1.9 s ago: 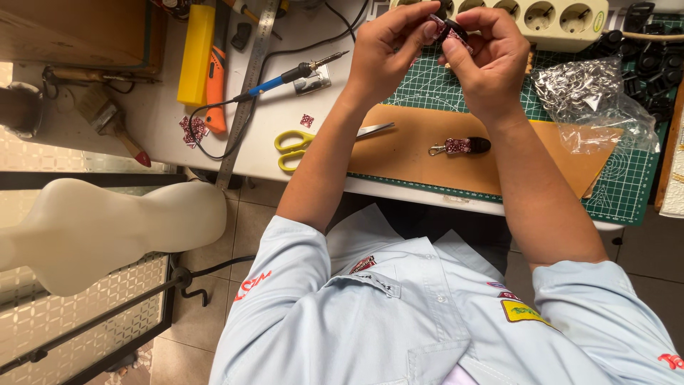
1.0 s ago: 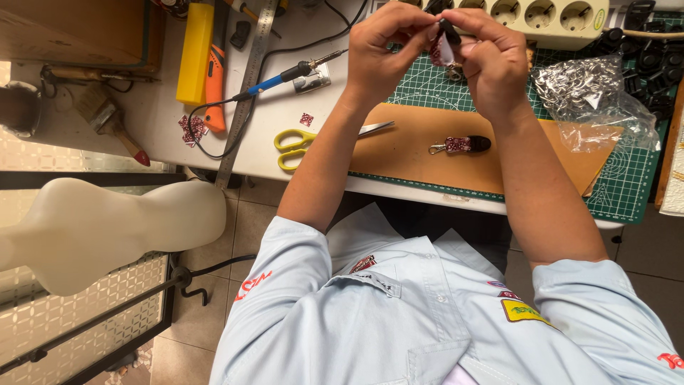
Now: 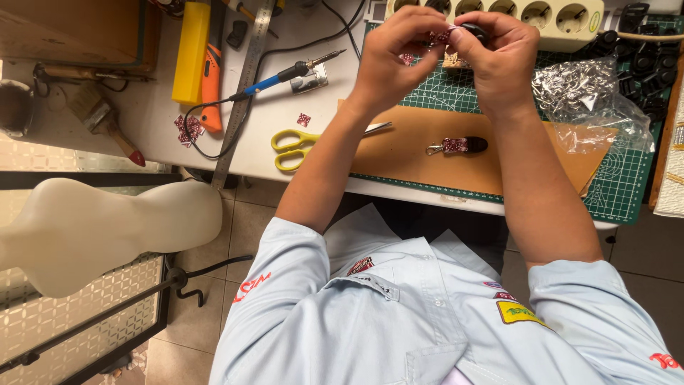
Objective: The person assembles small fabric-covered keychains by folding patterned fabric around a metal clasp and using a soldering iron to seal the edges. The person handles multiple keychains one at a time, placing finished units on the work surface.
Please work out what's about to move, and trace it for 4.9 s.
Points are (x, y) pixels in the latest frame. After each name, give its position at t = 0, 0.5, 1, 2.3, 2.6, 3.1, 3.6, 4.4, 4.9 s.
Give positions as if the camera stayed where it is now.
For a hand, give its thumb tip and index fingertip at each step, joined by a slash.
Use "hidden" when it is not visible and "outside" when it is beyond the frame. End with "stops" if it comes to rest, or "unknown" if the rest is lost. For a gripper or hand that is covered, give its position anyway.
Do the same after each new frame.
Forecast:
red patterned fabric keychain with black buckle and metal clasp: (448, 37) (445, 45) (444, 49) (443, 47) (445, 53) (446, 48) stops
left hand: (442, 47)/(444, 23) (433, 50)/(431, 31) (429, 48)/(428, 35) (437, 52)/(436, 34) (434, 51)/(434, 31) (435, 47)/(435, 32) (442, 56)/(447, 39) stops
right hand: (456, 32)/(456, 21) (454, 59)/(450, 36) (461, 50)/(452, 39) (456, 54)/(449, 47) (468, 43)/(452, 45) (461, 43)/(457, 41) (462, 48)/(461, 44) (447, 52)/(455, 48) (452, 48)/(459, 44)

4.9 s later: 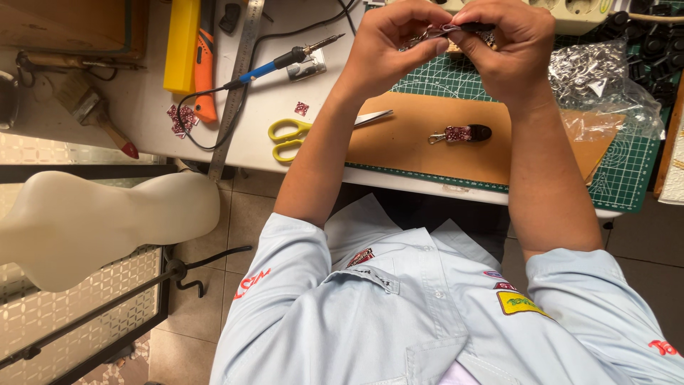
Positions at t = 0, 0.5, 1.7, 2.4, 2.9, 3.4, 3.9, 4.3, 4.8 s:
red patterned fabric keychain with black buckle and metal clasp: (445, 30) (451, 27) (445, 43) (442, 45) (446, 39) (448, 17) (448, 21) (448, 24) (447, 39)
left hand: (443, 43)/(447, 23) (439, 45)/(437, 31) (438, 42)/(442, 27) (436, 41)/(446, 9) (433, 41)/(437, 34) (442, 34)/(444, 9) (437, 31)/(434, 25) (436, 31)/(433, 28) (439, 42)/(448, 26)
right hand: (451, 31)/(458, 27) (456, 28)/(460, 20) (450, 42)/(454, 31) (443, 47)/(445, 32) (450, 35)/(456, 22) (453, 23)/(456, 10) (454, 24)/(459, 15) (454, 27)/(458, 17) (452, 36)/(458, 24)

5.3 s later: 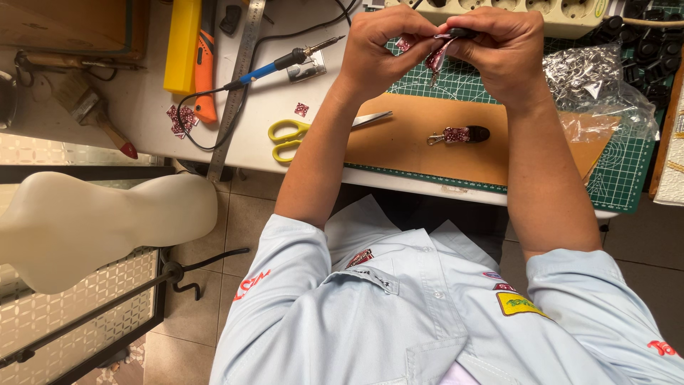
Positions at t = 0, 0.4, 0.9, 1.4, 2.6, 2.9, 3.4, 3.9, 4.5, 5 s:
red patterned fabric keychain with black buckle and metal clasp: (442, 46) (447, 30) (444, 29) (448, 29) (435, 130) (432, 152) (444, 154) (446, 159) (443, 159) (446, 132)
left hand: (439, 42)/(438, 34) (446, 63)/(444, 14) (440, 41)/(448, 14) (439, 40)/(446, 23) (432, 140)/(440, 121) (438, 164)/(445, 148) (428, 151)/(438, 141) (432, 156)/(442, 147) (441, 175)/(447, 141) (437, 131)/(441, 111)
right hand: (446, 42)/(449, 27) (448, 31)/(452, 17) (462, 27)/(461, 15) (458, 31)/(456, 19) (454, 130)/(451, 123) (457, 145)/(454, 139) (466, 150)/(451, 143) (463, 154)/(463, 139) (465, 152)/(469, 136) (458, 137)/(460, 121)

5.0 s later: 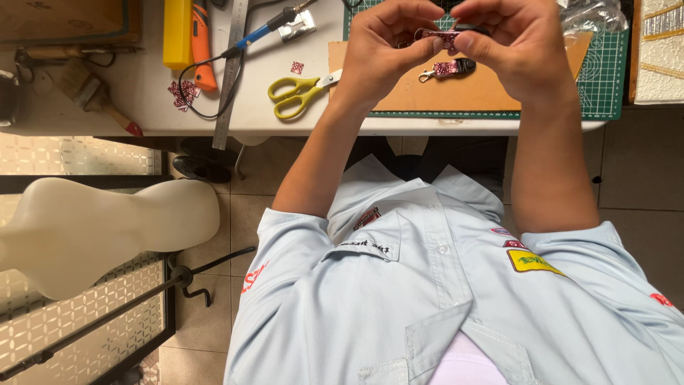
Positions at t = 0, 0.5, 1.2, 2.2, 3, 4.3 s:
red patterned fabric keychain with black buckle and metal clasp: (447, 40) (451, 42) (462, 65) (458, 73) (455, 67) (464, 51)
left hand: (437, 43)/(438, 18) (446, 41)/(444, 31) (461, 71)/(466, 55) (448, 70)/(452, 57) (449, 58)/(459, 42) (460, 77)/(465, 29)
right hand: (460, 41)/(460, 23) (460, 42)/(457, 39) (478, 60)/(480, 58) (459, 62)/(465, 50) (464, 54)/(468, 40) (475, 46)/(480, 37)

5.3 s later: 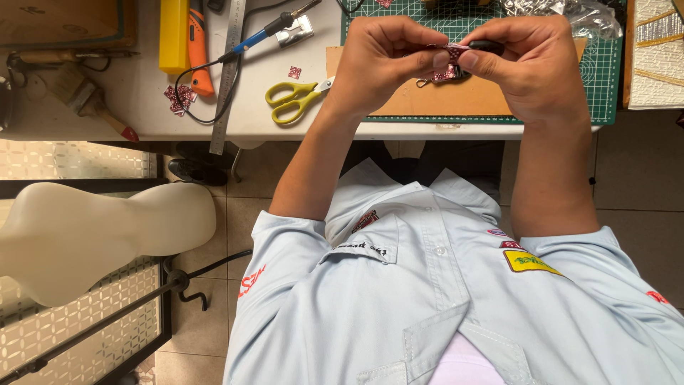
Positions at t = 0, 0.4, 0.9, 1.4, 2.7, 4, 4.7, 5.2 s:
red patterned fabric keychain with black buckle and metal clasp: (454, 53) (454, 48) (445, 42) (455, 36) hidden (428, 47) (433, 48) (433, 45)
left hand: (440, 56)/(443, 42) (440, 46)/(439, 38) (448, 62)/(453, 32) (440, 31)/(444, 26) (446, 11)/(442, 23) (422, 49)/(416, 42) (419, 55)/(417, 53) (423, 56)/(419, 52)
right hand: (466, 59)/(467, 50) (466, 52)/(466, 43) (470, 36)/(466, 28) (472, 37)/(467, 31) unknown

